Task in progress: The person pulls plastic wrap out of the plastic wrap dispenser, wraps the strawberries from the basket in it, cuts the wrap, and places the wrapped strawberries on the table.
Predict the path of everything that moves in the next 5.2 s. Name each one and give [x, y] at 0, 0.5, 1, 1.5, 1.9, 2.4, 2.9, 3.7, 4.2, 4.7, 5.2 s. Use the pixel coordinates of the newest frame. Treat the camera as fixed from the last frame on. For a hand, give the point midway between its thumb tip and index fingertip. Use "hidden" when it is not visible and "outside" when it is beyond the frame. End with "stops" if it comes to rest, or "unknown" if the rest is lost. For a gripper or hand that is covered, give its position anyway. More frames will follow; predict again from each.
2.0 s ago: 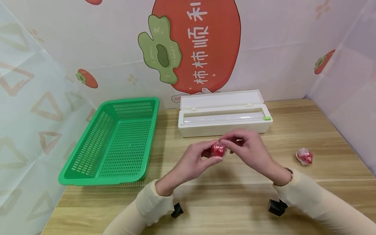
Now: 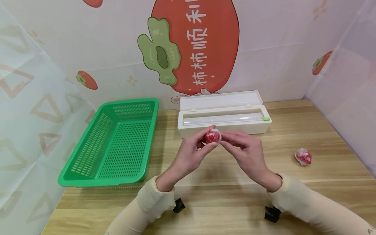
plastic-wrapped strawberry: [213, 136] [210, 135] [213, 138] [215, 144] [213, 144] [215, 141] [219, 141] [217, 138] [218, 137] [219, 140] [219, 143]
left hand: [214, 136] [213, 133] [216, 137] [216, 138] [216, 142] [213, 136] [217, 140] [217, 135] [213, 134] [218, 140] [217, 144]
right hand: [218, 140] [213, 141] [213, 140] [211, 143] [211, 145] [215, 143] [216, 143] [214, 140] [217, 140] [218, 140] [217, 144]

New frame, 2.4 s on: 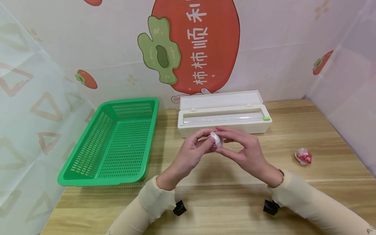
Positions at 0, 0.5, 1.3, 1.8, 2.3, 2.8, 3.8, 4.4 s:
plastic-wrapped strawberry: [216, 141] [219, 141] [218, 138] [218, 137] [219, 140] [219, 143] [226, 149] [245, 145]
left hand: [214, 136] [218, 140] [218, 134] [214, 133] [218, 140] [217, 143] [221, 148] [213, 142]
right hand: [215, 143] [217, 142] [215, 140] [217, 139] [218, 140] [218, 144] [224, 151] [245, 148]

